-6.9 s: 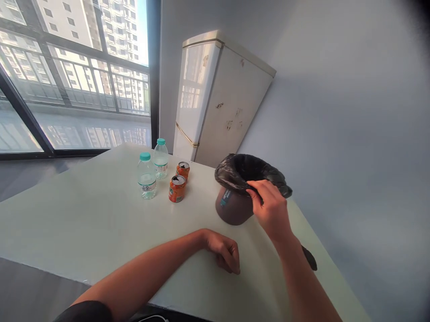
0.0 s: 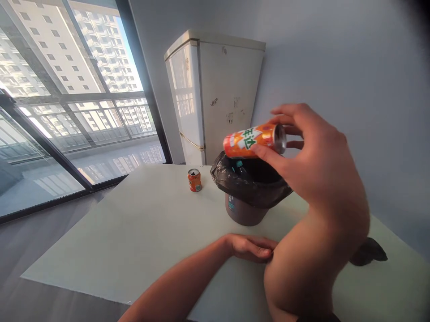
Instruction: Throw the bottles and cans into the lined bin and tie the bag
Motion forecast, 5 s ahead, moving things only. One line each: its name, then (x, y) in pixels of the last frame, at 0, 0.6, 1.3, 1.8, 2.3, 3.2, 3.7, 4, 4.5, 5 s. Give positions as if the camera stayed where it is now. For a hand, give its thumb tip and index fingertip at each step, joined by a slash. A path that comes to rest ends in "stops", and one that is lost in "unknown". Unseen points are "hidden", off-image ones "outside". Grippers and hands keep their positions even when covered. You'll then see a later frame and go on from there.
orange soda can: (254, 142) (259, 178) (259, 178) (259, 178) (259, 178) (259, 178) (259, 178) hidden hidden hidden
orange soda can: (195, 181) (195, 181) (195, 181) (195, 182) (194, 181) (195, 181) (188, 187) (195, 155) (259, 162) (296, 170)
left hand: (268, 254)/(293, 267) (267, 245)/(292, 258) (255, 219)/(261, 244) (258, 221)/(258, 235) (258, 221)/(258, 234) (258, 222)/(259, 236) (259, 229)/(273, 247) (261, 227)/(282, 238) (255, 235)/(263, 255) (228, 162)/(229, 172)
right hand: (257, 148)/(265, 117) (248, 169)/(246, 157) (183, 182)/(178, 178) (195, 175)/(194, 173) (197, 177)/(195, 176) (197, 182)/(195, 181) (191, 185)/(188, 184) (218, 167)/(221, 174) (262, 160)/(269, 164) (324, 162)/(322, 163)

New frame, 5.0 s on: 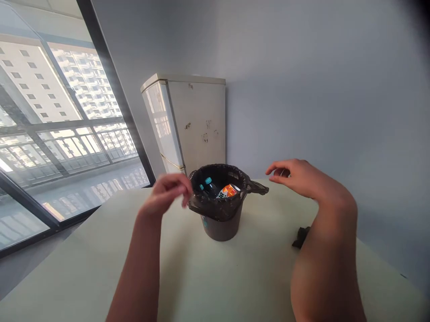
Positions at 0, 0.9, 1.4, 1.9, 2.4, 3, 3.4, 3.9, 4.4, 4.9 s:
black bin liner bag: (220, 191) (217, 183) (211, 176) (210, 181) (207, 186) (207, 183) (208, 185) (208, 186) (200, 192) (202, 197)
left hand: (183, 190)/(188, 197) (158, 169)/(158, 179) (121, 161)/(127, 165) (113, 163)/(120, 172) (114, 161)/(120, 170) (110, 167)/(141, 165) (156, 190)/(179, 181) (177, 178)/(182, 170) (147, 169)/(154, 175) (143, 165)/(156, 186)
right hand: (267, 177)/(268, 178) (277, 164)/(265, 162) (272, 145)/(275, 148) (273, 133)/(256, 151) (273, 138)/(260, 163) (272, 139)/(258, 155) (264, 160)/(250, 161) (242, 194)/(226, 169) (244, 175)/(233, 183) (247, 152)/(240, 169)

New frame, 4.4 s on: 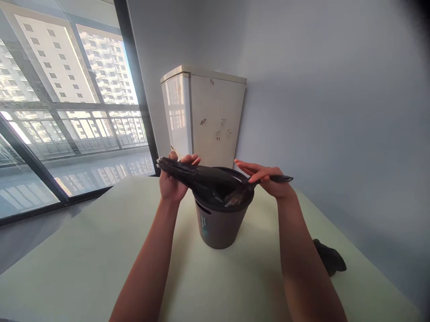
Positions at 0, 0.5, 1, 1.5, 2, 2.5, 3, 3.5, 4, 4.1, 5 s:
black bin liner bag: (218, 186) (220, 191) (222, 187) (223, 186) (238, 194) (233, 202) (231, 211) (235, 198) (231, 196) stops
left hand: (170, 156)/(176, 162) (168, 151)/(178, 173) (202, 165)/(207, 165) (225, 182)/(227, 182) (240, 199)/(248, 204) (240, 206)/(242, 211) (235, 213)/(229, 212) (233, 177)/(232, 179) (223, 171)/(223, 168) (231, 177)/(228, 178) (227, 177)/(232, 183)
right hand: (267, 175)/(253, 182) (276, 153)/(261, 169) (255, 162)/(248, 173) (236, 170)/(234, 167) (249, 161)/(250, 184) (229, 180)/(224, 191) (231, 193)/(223, 193) (240, 173)/(229, 182) (236, 171)/(235, 179) (233, 172)/(233, 174) (232, 170)/(237, 161)

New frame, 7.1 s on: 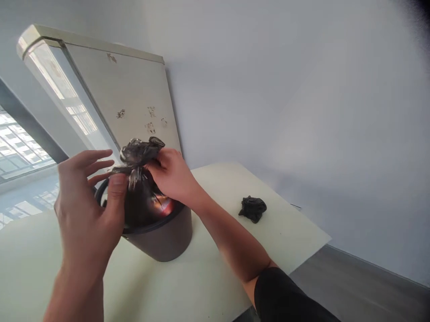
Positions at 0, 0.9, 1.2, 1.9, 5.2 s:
orange soda can: (161, 205) (170, 214) (170, 216) (165, 229) hidden
black bin liner bag: (146, 197) (146, 205) (145, 206) (141, 220) (259, 169)
gray-brown plastic waste bin: (156, 225) (164, 233) (164, 235) (169, 244) (136, 220)
right hand: (129, 157)/(134, 173) (133, 149)/(152, 174) (133, 162)/(149, 179) (119, 170)/(145, 188) (287, 125)/(269, 138)

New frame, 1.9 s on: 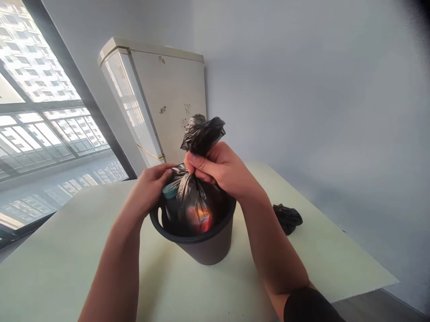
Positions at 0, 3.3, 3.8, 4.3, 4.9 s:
black bin liner bag: (193, 202) (318, 173) (273, 183) (256, 196) (251, 220)
crumpled spare black bag: (288, 218) hidden hidden (193, 250) (176, 196)
gray-brown plastic waste bin: (200, 231) (176, 203) stops
right hand: (182, 155)/(195, 175) (373, 124)/(341, 138) (274, 132)/(272, 147) (270, 174)/(284, 178) (226, 159)/(225, 151)

